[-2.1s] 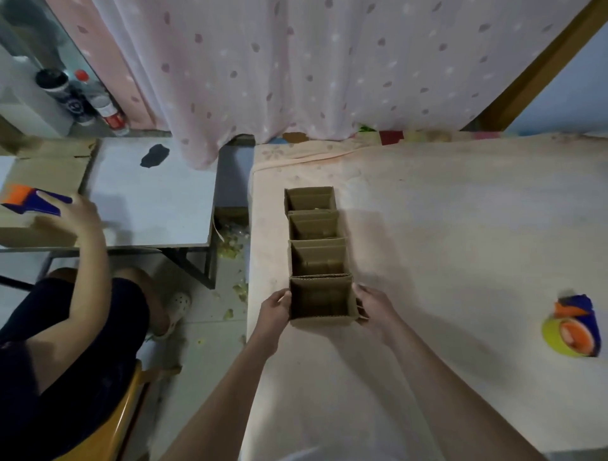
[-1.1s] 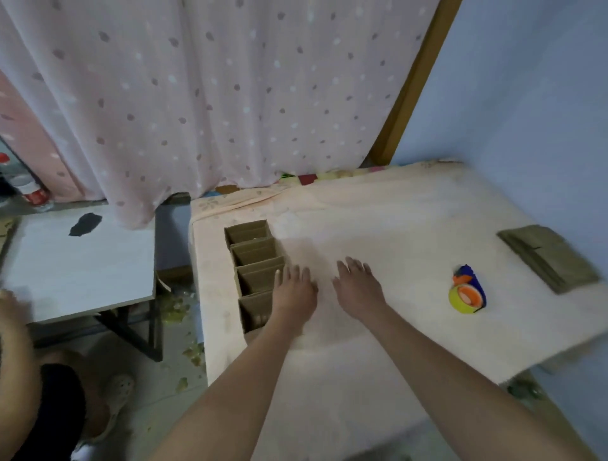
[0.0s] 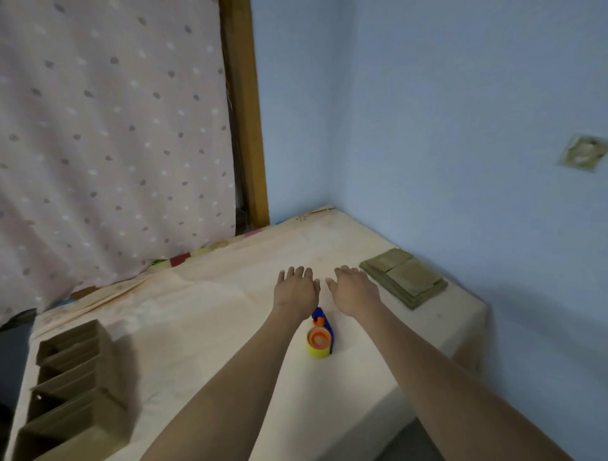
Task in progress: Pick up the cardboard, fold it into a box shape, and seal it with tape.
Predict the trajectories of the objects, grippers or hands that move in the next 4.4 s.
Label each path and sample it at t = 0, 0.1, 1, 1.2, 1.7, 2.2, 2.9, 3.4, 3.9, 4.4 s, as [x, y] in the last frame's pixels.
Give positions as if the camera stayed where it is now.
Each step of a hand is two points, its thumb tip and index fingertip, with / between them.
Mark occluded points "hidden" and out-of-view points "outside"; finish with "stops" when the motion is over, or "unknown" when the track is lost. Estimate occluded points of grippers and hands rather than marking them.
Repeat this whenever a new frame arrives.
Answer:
small brown cardboard box with printed flaps: [406, 273] [406, 273] [406, 273] [406, 273] [406, 273] [408, 269] [399, 281] [394, 273] [381, 270] [370, 281]
left hand: [315, 278]/[307, 270] [323, 272]/[314, 264] [373, 230]/[364, 231] [385, 222]/[375, 223] [398, 223]/[389, 226] [395, 244]/[387, 248] [394, 268]/[391, 272] [385, 269]/[385, 273] [373, 270]/[357, 276] [354, 278]/[347, 265]
right hand: [330, 277]/[339, 276] [340, 269]/[348, 270] [385, 229]/[389, 234] [397, 221]/[399, 224] [416, 218]/[416, 222] [417, 244]/[418, 249] [420, 259]/[419, 263] [411, 252]/[412, 255] [395, 244]/[393, 242] [386, 260]/[382, 257]

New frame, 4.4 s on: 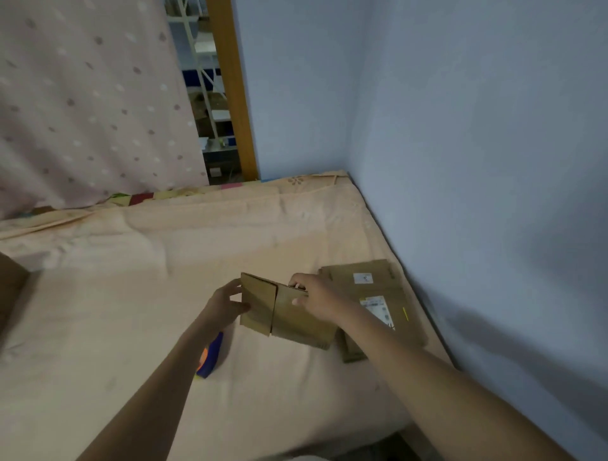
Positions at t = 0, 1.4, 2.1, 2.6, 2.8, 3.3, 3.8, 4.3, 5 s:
small brown cardboard box with printed flaps: [287, 310] [270, 334] [272, 335] [270, 338] [271, 338] [271, 340] [272, 339] [272, 339] [269, 306]
left hand: [247, 307]/[249, 282] [232, 314]/[236, 311] [237, 327]/[237, 315] [230, 321]/[236, 317] [232, 304]/[239, 316] [247, 323]/[239, 320] [247, 322]/[240, 320] [246, 323]/[243, 321] [231, 292]/[233, 283]
right hand: [294, 299]/[292, 292] [293, 316]/[293, 325] [280, 323]/[291, 309] [294, 299]/[287, 314] [283, 313]/[286, 320] [279, 318]/[294, 310] [276, 328]/[289, 312] [276, 328]/[289, 313] [276, 321]/[277, 289]

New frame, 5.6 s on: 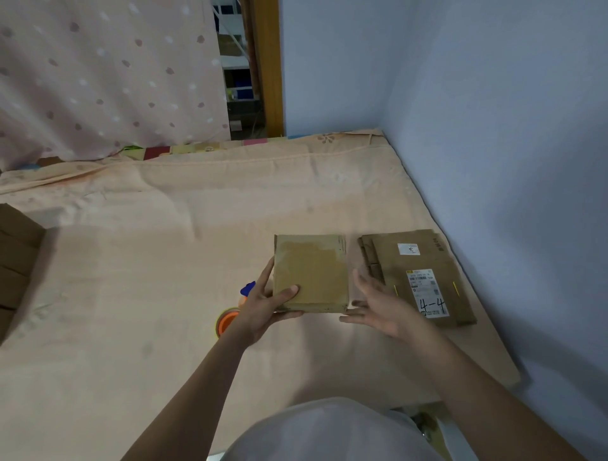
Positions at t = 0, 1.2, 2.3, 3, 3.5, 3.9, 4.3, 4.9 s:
small brown cardboard box with printed flaps: [311, 274] [322, 316] [310, 308] [314, 309] [312, 315] [313, 314] [312, 312] [306, 311]
left hand: [300, 290]/[282, 257] [310, 337]/[298, 309] [272, 307]/[279, 307] [282, 309]/[277, 308] [281, 310]/[277, 309] [287, 302]/[279, 304] [288, 304]/[278, 301] [277, 309]/[274, 307]
right hand: [346, 273]/[358, 272] [344, 349]/[343, 310] [328, 299]/[331, 283] [335, 305]/[347, 295] [338, 301]/[331, 289] [318, 322]/[329, 295] [326, 320]/[330, 296] [302, 324]/[309, 288]

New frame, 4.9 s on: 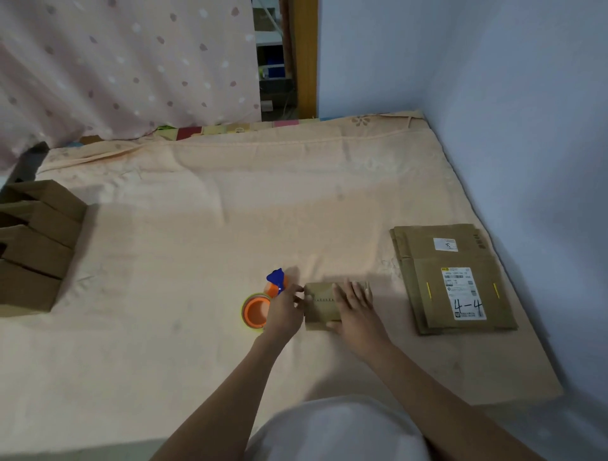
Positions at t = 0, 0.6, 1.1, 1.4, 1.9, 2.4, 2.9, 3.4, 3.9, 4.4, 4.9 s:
small brown cardboard box with printed flaps: [333, 305] [335, 305] [334, 305] [337, 304] [355, 311] stops
blue and orange tape dispenser: [262, 302] [273, 291] [271, 291] [271, 284] [308, 291] [304, 291] [309, 297] [309, 299] [311, 297] [312, 300] [304, 304]
left hand: [302, 298]/[300, 296] [260, 315]/[267, 305] [266, 312]/[268, 289] [260, 304]/[262, 282] [280, 314]/[288, 292] [272, 309]/[284, 289] [275, 315]/[294, 289] [278, 316]/[299, 286] [280, 314]/[297, 287] [279, 309]/[298, 286] [267, 315]/[291, 294]
right hand: [328, 315]/[336, 280] [331, 314]/[338, 281] [331, 313]/[338, 281] [334, 310]/[338, 279] [360, 297]/[349, 286] [355, 284]/[351, 282] [345, 293]/[344, 297] [353, 298]/[350, 304] [365, 294]/[365, 301] [379, 295]/[385, 301] [393, 294]/[392, 304]

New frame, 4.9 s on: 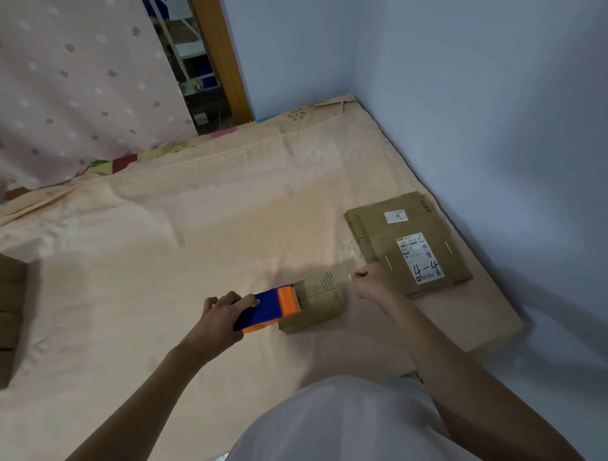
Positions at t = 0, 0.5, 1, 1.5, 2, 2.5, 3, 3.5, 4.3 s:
small brown cardboard box with printed flaps: [313, 302] [313, 302] [308, 303] [307, 303] [307, 304] [307, 302] [310, 299] [307, 299] [299, 301]
blue and orange tape dispenser: [269, 308] [265, 311] [266, 311] [257, 309] stops
right hand: [353, 275]/[353, 285] [348, 280]/[347, 279] [332, 282]/[342, 277] [330, 298]/[343, 276] [328, 296]/[340, 277] [342, 279]/[340, 287] [340, 282]/[336, 290] [347, 279]/[345, 285] [303, 311]/[299, 290]

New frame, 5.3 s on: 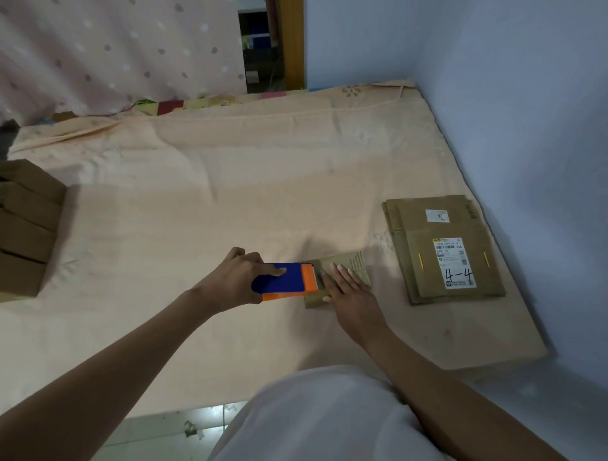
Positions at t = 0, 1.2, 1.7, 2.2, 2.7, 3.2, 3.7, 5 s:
small brown cardboard box with printed flaps: [336, 278] [332, 278] [333, 278] [333, 276] [333, 277] [335, 278] [335, 278] [330, 257]
blue and orange tape dispenser: [284, 280] [244, 298] [250, 277] stops
left hand: [260, 294]/[282, 267] [245, 293]/[247, 287] [257, 307]/[264, 281] [303, 283]/[311, 287] [310, 279]/[311, 293] [322, 268]/[304, 287] [318, 275]/[303, 297] [313, 243]/[313, 243]
right hand: [330, 293]/[328, 273] [328, 293]/[328, 274] [328, 295]/[328, 277] [334, 299]/[326, 276] [338, 286]/[327, 264] [338, 265]/[358, 263] [349, 269]/[357, 274] [364, 239]/[346, 253]

